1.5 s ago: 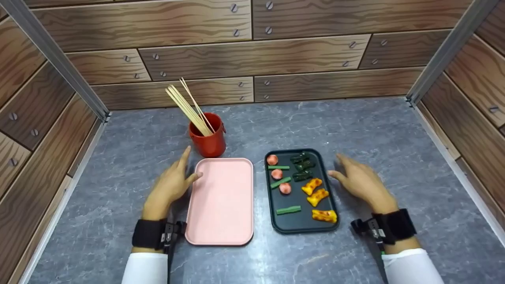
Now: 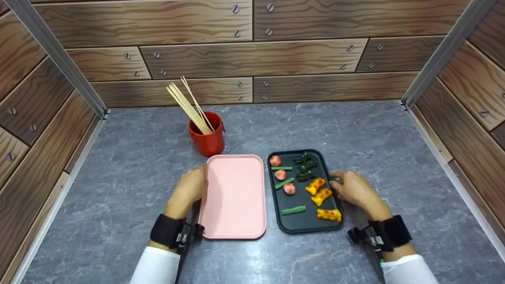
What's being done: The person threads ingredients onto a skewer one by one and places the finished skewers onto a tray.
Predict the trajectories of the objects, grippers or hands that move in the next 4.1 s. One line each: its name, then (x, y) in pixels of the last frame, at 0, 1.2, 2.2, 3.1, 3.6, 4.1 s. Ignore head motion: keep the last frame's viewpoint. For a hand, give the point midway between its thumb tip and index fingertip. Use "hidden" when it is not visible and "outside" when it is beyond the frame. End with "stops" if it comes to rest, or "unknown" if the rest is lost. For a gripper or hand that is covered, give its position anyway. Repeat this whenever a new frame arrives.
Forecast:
bamboo skewer: hidden hidden hidden (182, 108) (169, 105) (157, 101)
left hand: (215, 178) (195, 141) (199, 115) (190, 110) (175, 103) (160, 97)
right hand: (335, 181) (336, 183) (337, 184) (336, 169) (333, 167) (332, 167)

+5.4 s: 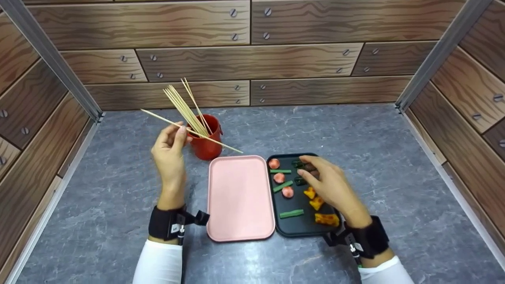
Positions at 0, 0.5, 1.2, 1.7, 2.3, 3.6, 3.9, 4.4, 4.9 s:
bamboo skewer: (192, 131) (217, 143) (243, 155) (248, 156) (258, 147) (265, 166) (268, 173) (265, 178) (265, 180)
left hand: (194, 130) (219, 141) (245, 153) (254, 156) (279, 177) (264, 194) (261, 199) (255, 199) (254, 201)
right hand: (306, 168) (296, 175) (286, 185) (285, 194) (283, 195) (314, 177) (314, 180) (313, 182) (311, 184)

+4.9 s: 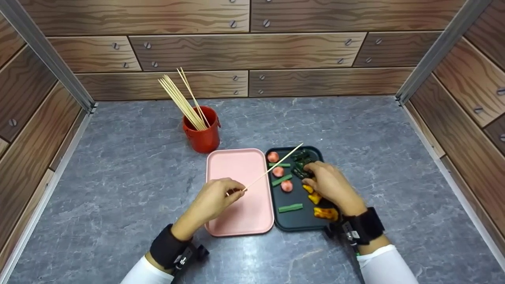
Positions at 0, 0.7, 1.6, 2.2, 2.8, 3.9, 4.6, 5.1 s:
bamboo skewer: (264, 174) (265, 177) (259, 187) stops
dark green pepper piece: (301, 173) (303, 176) (301, 165) (300, 164) (298, 166) (293, 168) stops
left hand: (252, 194) (252, 197) (243, 205) (244, 208) (244, 207) (242, 207) stops

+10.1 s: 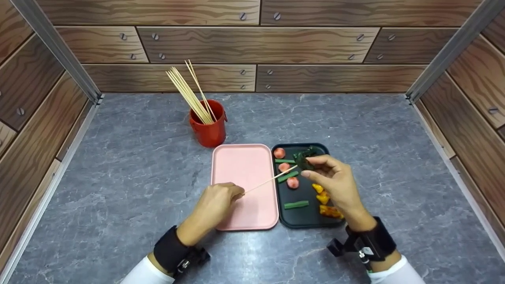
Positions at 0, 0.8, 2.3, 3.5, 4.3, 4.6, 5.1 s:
bamboo skewer: (265, 182) (263, 183) (267, 175) (275, 176) stops
dark green pepper piece: (301, 162) (298, 172) (303, 155) (284, 169) (264, 185) (263, 186) (261, 189)
left hand: (249, 197) (251, 193) (250, 189) (258, 196) stops
right hand: (309, 170) (309, 176) (312, 164) (296, 177) (279, 192) (279, 195) (283, 192)

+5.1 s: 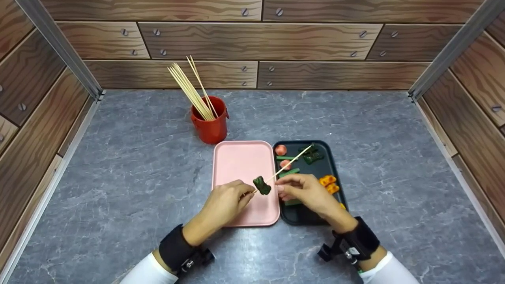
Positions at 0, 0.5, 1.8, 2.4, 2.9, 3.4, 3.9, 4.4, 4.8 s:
dark green pepper piece: (262, 185) (261, 186) (262, 183) (253, 177) stops
left hand: (261, 195) (261, 195) (261, 191) (253, 184) stops
right hand: (284, 188) (285, 188) (278, 201) (313, 168) (326, 161) (325, 160) (320, 163) (324, 169) (325, 169)

